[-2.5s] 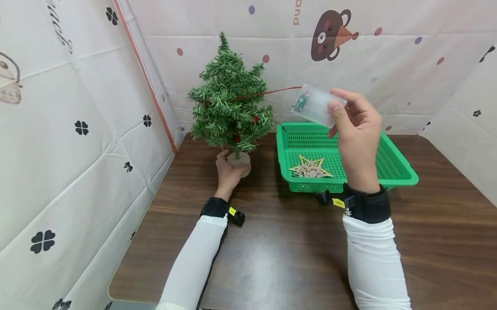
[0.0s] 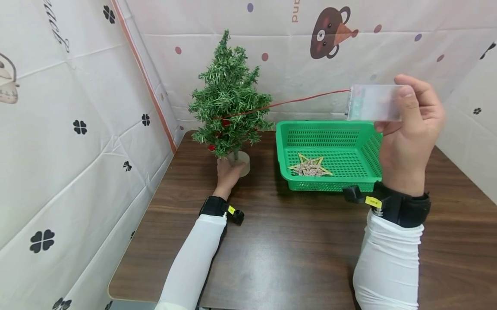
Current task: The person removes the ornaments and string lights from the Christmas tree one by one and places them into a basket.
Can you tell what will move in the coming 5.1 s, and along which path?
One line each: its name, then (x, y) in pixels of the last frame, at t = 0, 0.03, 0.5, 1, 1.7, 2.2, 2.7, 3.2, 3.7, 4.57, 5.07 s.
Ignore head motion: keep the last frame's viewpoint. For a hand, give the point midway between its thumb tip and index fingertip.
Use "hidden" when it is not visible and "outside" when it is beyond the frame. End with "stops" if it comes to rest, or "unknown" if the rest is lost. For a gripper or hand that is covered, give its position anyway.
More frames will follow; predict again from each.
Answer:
red string lights with battery box: (373, 102) (374, 103) (392, 106) (404, 106) (410, 102) (404, 104) (400, 109) (371, 123) (369, 127) (383, 123) (370, 136)
right hand: (403, 79) (403, 79) (419, 79) (432, 79) (437, 83) (428, 88) (425, 94) (392, 109) (390, 114) (408, 112) (389, 124)

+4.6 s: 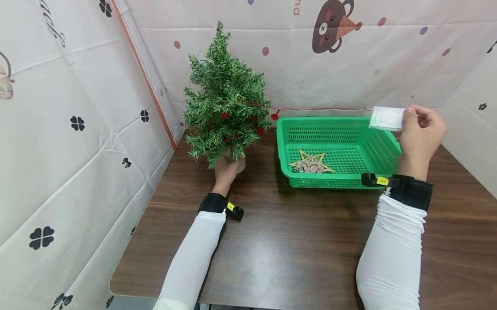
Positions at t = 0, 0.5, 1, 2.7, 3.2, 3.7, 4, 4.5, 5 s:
red string lights with battery box: (387, 119) (373, 132) (353, 154) (269, 129) (281, 115) (289, 114) (289, 120) (287, 127) (282, 116)
left hand: (239, 154) (238, 155) (218, 150) (219, 150) (222, 148) (228, 152) (229, 154) stops
right hand: (413, 107) (393, 120) (365, 141) (275, 136) (291, 122) (302, 116) (302, 121) (300, 130) (295, 120)

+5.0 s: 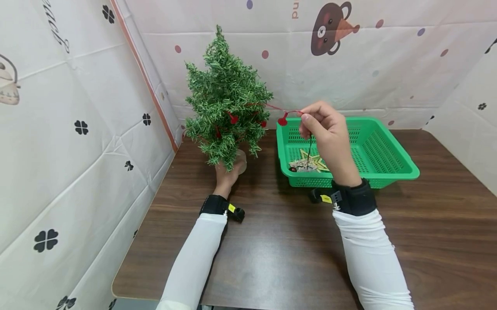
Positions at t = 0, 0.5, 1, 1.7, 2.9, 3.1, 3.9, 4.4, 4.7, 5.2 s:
red string lights with battery box: (291, 113) (283, 124) (288, 114) (298, 115) (318, 121) (322, 120) (332, 117) (339, 116) (344, 114) (350, 120)
right hand: (303, 115) (293, 124) (300, 112) (310, 111) (334, 115) (338, 114) (349, 111) (356, 110) (361, 109) (368, 112)

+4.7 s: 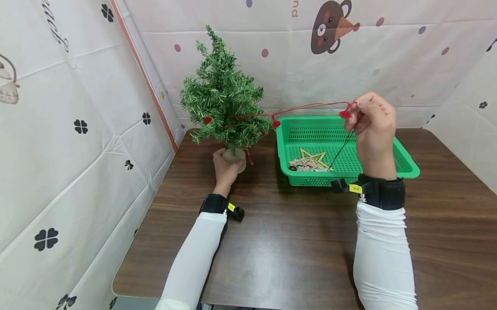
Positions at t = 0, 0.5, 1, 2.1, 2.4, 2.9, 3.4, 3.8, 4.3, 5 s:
red string lights with battery box: (345, 110) (351, 116) (345, 126) (351, 126) (354, 125) (364, 121) (368, 126) (377, 135) (381, 116) (386, 110)
right hand: (362, 104) (369, 107) (364, 119) (374, 119) (376, 119) (389, 116) (392, 120) (401, 130) (406, 113) (410, 107)

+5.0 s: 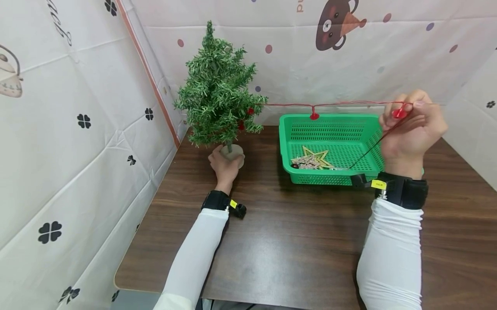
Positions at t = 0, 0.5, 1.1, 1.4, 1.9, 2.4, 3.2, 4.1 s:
red string lights with battery box: (391, 108) (389, 95) (371, 70) (363, 76) (358, 103) (332, 147) (317, 152) (277, 144)
right hand: (416, 106) (413, 98) (395, 79) (387, 82) (374, 97) (344, 141) (327, 155) (274, 132)

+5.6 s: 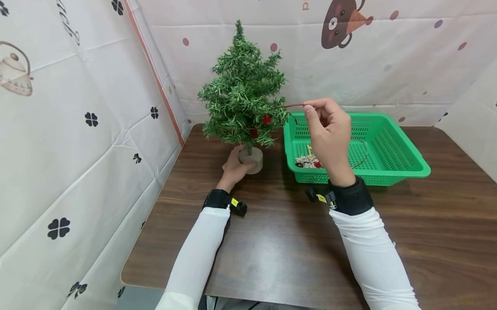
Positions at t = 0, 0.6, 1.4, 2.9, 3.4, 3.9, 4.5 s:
red string lights with battery box: (299, 106) (283, 98) (289, 111) (315, 108) (321, 107) stops
right hand: (306, 104) (294, 96) (291, 110) (327, 106) (335, 106) (331, 109) (334, 106)

